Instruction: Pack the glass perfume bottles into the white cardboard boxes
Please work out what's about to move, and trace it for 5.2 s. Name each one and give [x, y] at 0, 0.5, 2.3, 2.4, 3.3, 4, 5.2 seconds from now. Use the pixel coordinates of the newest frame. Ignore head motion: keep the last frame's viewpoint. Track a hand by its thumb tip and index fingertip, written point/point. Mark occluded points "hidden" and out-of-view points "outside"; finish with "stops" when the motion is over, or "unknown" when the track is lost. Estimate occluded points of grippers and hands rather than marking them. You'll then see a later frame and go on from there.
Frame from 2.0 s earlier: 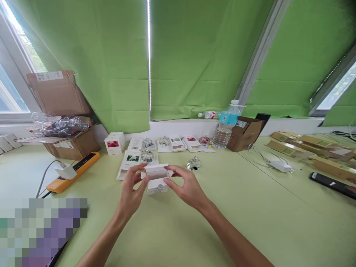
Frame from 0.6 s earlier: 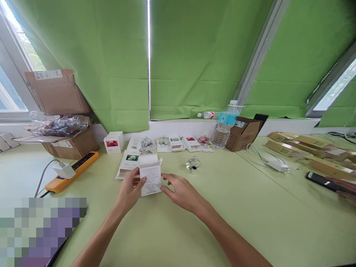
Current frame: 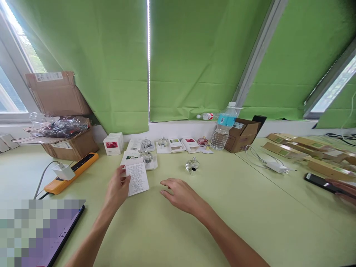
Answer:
round glass perfume bottle: [192, 164] [192, 164] [169, 180] [169, 180] [167, 183] stops
silver perfume cap: [192, 169] [192, 169] [192, 169] [192, 169] [193, 171] [184, 181] [179, 184]
left hand: [130, 175]/[126, 166] [133, 175]/[126, 166] [157, 192]/[160, 191] [157, 193]/[160, 189] [165, 202]/[168, 189] [162, 199]/[167, 188] [161, 198]/[165, 189]
right hand: [163, 192]/[160, 186] [165, 187]/[162, 182] [170, 175]/[174, 182] unknown

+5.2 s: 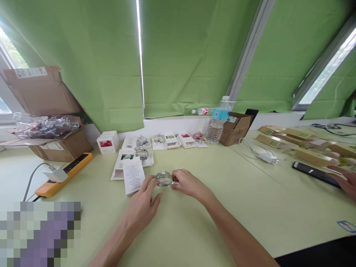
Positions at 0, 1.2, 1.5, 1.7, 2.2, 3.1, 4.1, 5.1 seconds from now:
silver perfume cap: [175, 179] [178, 178] [179, 177] [179, 177] [180, 174] [183, 172] hidden [184, 174]
left hand: [158, 194]/[162, 185] [158, 193]/[161, 185] [158, 193]/[161, 185] [158, 193]/[161, 185] [158, 194]/[161, 185] [157, 192]/[159, 191] [157, 194]/[159, 199] [157, 194]/[158, 199]
right hand: [176, 187]/[175, 185] [180, 181]/[176, 181] [181, 180]/[176, 179] [180, 180]/[175, 179] [179, 176]/[177, 177] [181, 166]/[180, 166] [180, 185]/[177, 184] [180, 184]/[181, 191]

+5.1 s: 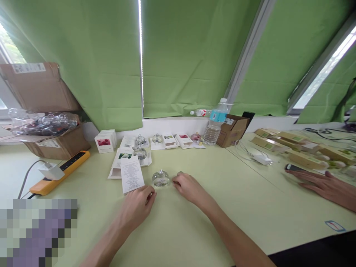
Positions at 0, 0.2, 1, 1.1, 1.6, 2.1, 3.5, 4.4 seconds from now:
round glass perfume bottle: [161, 178] [161, 178] [161, 178] [161, 178] [161, 178] [161, 179] [159, 188] [158, 189]
small silver spray nozzle: [175, 182] [174, 183] [165, 185] [163, 186] [159, 190] [166, 177] [164, 175] [158, 180]
left hand: [154, 193]/[155, 198] [154, 193]/[155, 198] [157, 194]/[162, 187] [159, 195]/[163, 186] [158, 195]/[162, 190] [158, 192]/[158, 178] [157, 191]/[158, 184] [157, 192]/[158, 184]
right hand: [176, 183]/[178, 191] [177, 183]/[177, 189] [169, 188]/[165, 191] [167, 189]/[164, 193] [162, 192]/[161, 196] [168, 178]/[166, 179] [167, 176]/[165, 176] [162, 182]/[159, 179]

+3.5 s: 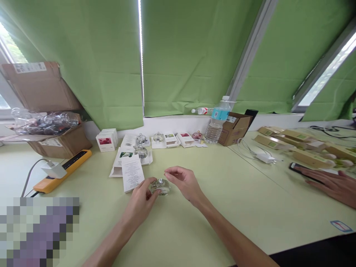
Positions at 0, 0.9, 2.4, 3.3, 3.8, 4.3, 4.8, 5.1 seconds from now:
small silver spray nozzle: [165, 174] [159, 178] stops
right hand: [168, 175]/[166, 174] [163, 181]/[159, 177] [163, 181]/[161, 185] [163, 181]/[160, 181] [161, 180]/[164, 186] [163, 181]/[164, 186] [162, 182]/[161, 180] [163, 182]/[160, 176]

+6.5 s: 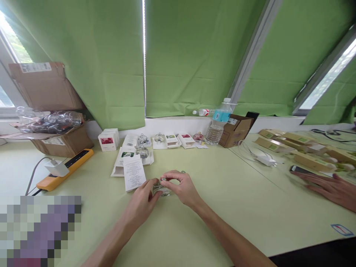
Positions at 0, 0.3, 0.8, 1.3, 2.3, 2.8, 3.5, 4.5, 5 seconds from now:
right hand: [163, 182]/[161, 182] [163, 182]/[161, 180] [163, 183]/[162, 180] [162, 183]/[162, 179] [161, 185]/[161, 174] [178, 165]/[173, 165] [183, 170]/[182, 168] [184, 177]/[179, 173] [180, 174]/[178, 171]

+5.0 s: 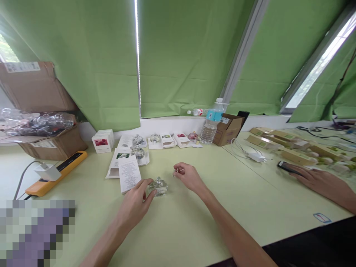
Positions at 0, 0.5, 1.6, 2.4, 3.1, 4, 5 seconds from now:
silver perfume cap: [176, 172] [166, 169] [159, 179] [159, 180] [159, 180] [158, 178] [155, 177]
right hand: [175, 173]/[174, 170] [169, 170]/[168, 164] [161, 183]/[157, 176] [160, 183]/[160, 183] [160, 184]/[162, 185] [161, 175]/[156, 180] [160, 180]/[155, 174]

